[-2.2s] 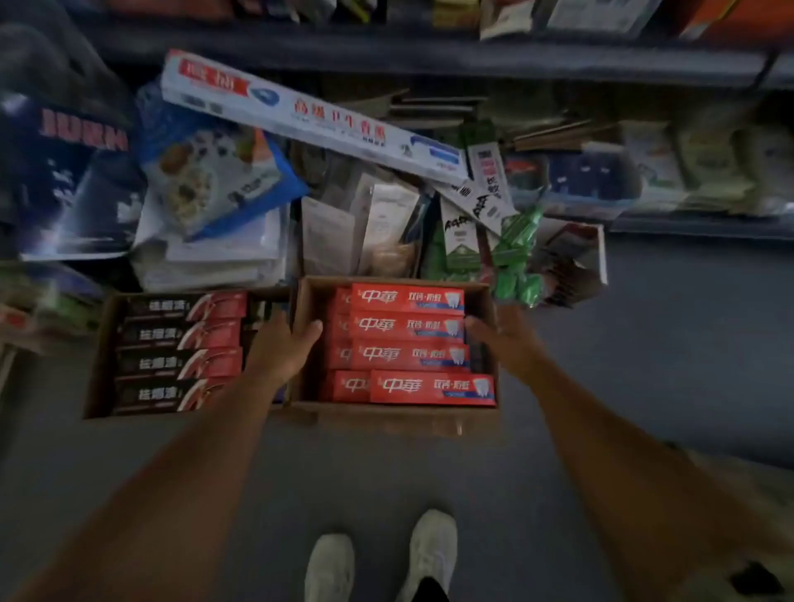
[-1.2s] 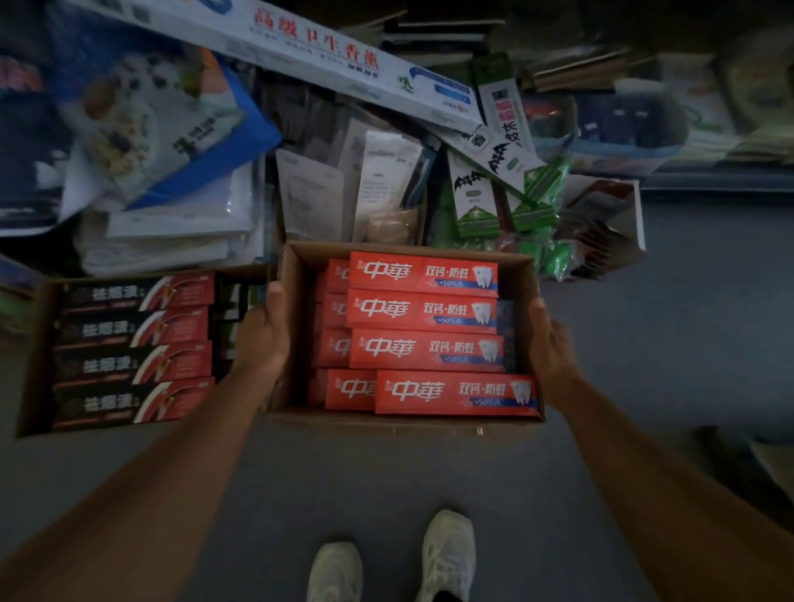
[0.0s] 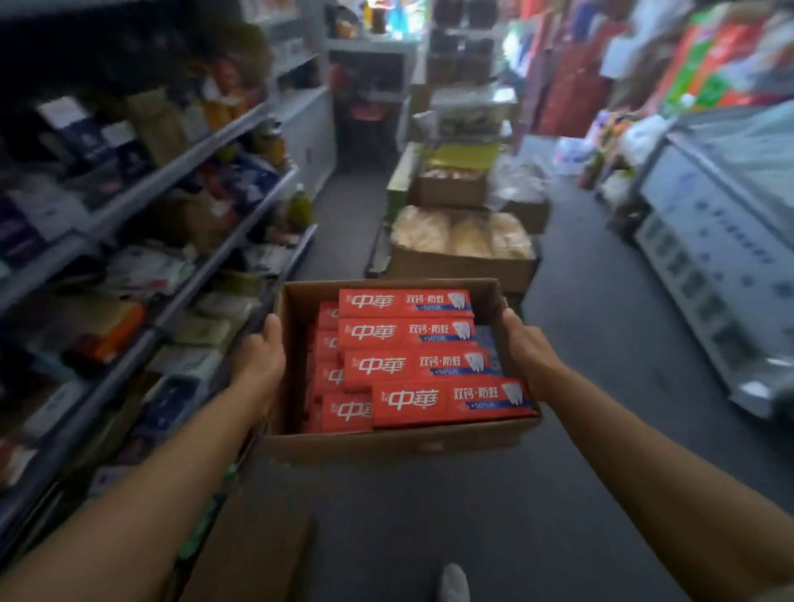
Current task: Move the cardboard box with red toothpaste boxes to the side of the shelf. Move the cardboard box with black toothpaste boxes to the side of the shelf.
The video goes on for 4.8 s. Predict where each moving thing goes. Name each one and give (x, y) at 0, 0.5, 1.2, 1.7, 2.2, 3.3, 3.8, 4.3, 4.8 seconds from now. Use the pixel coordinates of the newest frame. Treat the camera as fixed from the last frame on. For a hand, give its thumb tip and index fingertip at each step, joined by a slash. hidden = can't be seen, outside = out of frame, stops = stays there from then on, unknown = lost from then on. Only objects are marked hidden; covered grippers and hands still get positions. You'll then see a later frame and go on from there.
cardboard box of red toothpaste: (399, 366) outside outside outside outside outside outside outside outside
red toothpaste box: (404, 302) outside outside outside outside outside outside outside outside
red toothpaste box: (406, 331) outside outside outside outside outside outside outside outside
left hand: (272, 308)/(275, 343) (711, 299)/(682, 335) outside outside outside outside outside outside outside
right hand: (506, 308)/(490, 342) outside outside outside outside outside outside outside outside

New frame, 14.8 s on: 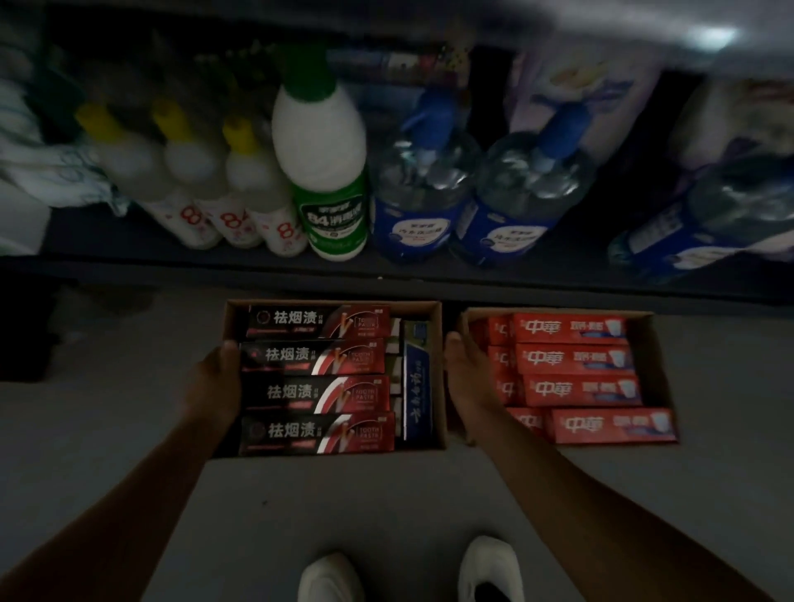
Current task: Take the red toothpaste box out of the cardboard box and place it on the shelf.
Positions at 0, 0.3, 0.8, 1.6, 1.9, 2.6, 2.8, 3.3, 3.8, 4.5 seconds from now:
cardboard box of black toothpaste: (333, 379) (382, 361) stops
left hand: (229, 340)/(248, 358) (424, 313)/(417, 333) (770, 354)/(703, 356) (671, 320)/(658, 334) (580, 315)/(571, 325) (557, 333)/(556, 308) (560, 338)/(561, 308) (558, 333)/(562, 297) (561, 334)/(567, 297) (589, 327)/(597, 309)
right hand: (456, 332)/(438, 335) (553, 303)/(527, 326) (763, 371)/(748, 388) (685, 349)/(704, 345) (644, 326)/(637, 326) (620, 343)/(616, 328) (617, 342)/(613, 321) (613, 345)/(608, 316) (615, 344)/(610, 316) (634, 347)/(632, 307)

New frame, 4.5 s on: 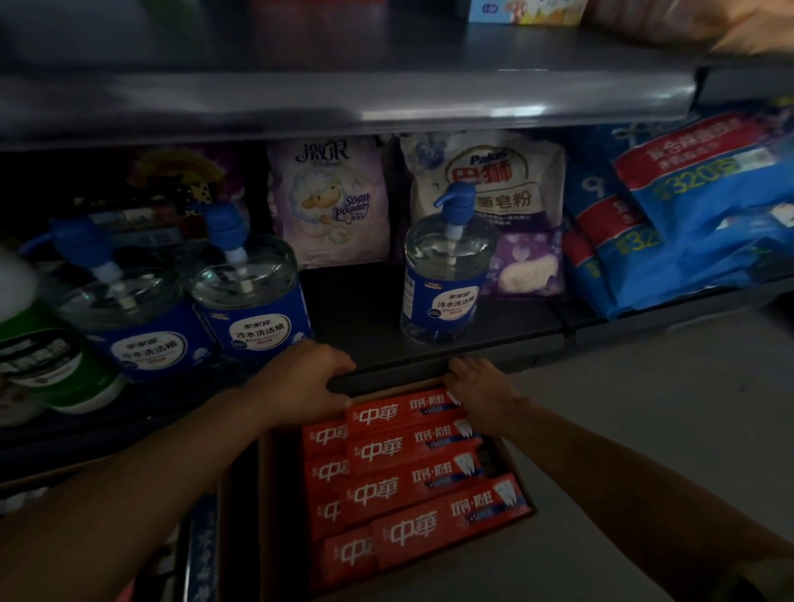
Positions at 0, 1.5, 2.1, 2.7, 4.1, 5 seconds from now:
red toothpaste box: (403, 410) (373, 417) (348, 232) outside outside outside
left hand: (351, 403)/(363, 382) (315, 394)/(328, 354) (165, 177)/(187, 131) outside outside outside
right hand: (454, 413)/(439, 373) (418, 421)/(409, 381) (443, 242)/(434, 167) outside outside outside

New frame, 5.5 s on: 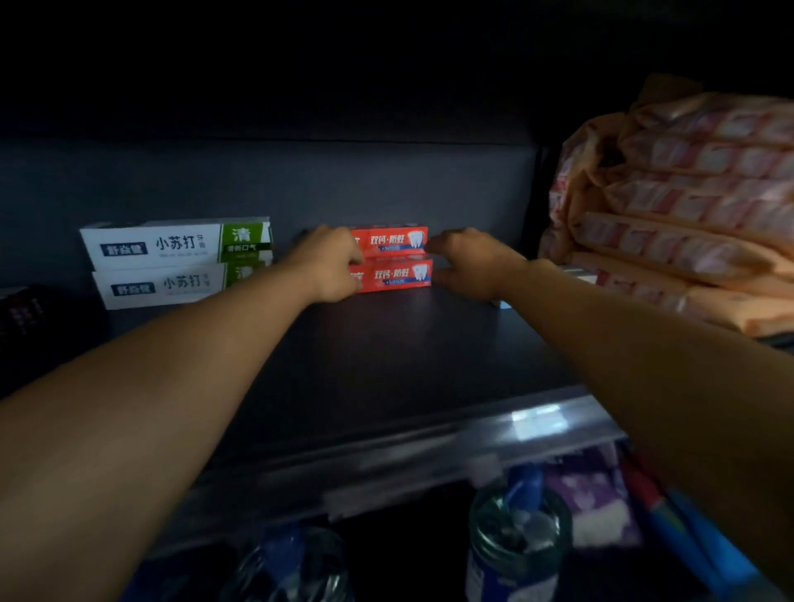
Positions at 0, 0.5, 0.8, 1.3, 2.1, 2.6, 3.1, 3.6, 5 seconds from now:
red toothpaste box: outside outside outside outside outside outside outside (522, 439) (387, 311)
left hand: (361, 278)/(364, 257) (421, 361)/(424, 331) (458, 537)/(471, 480) outside outside outside outside (327, 392)/(322, 323) (328, 324)/(329, 285)
right hand: (429, 277)/(421, 247) (507, 347)/(506, 348) (593, 570)/(583, 554) outside outside outside outside (682, 462)/(610, 366) (440, 298)/(431, 268)

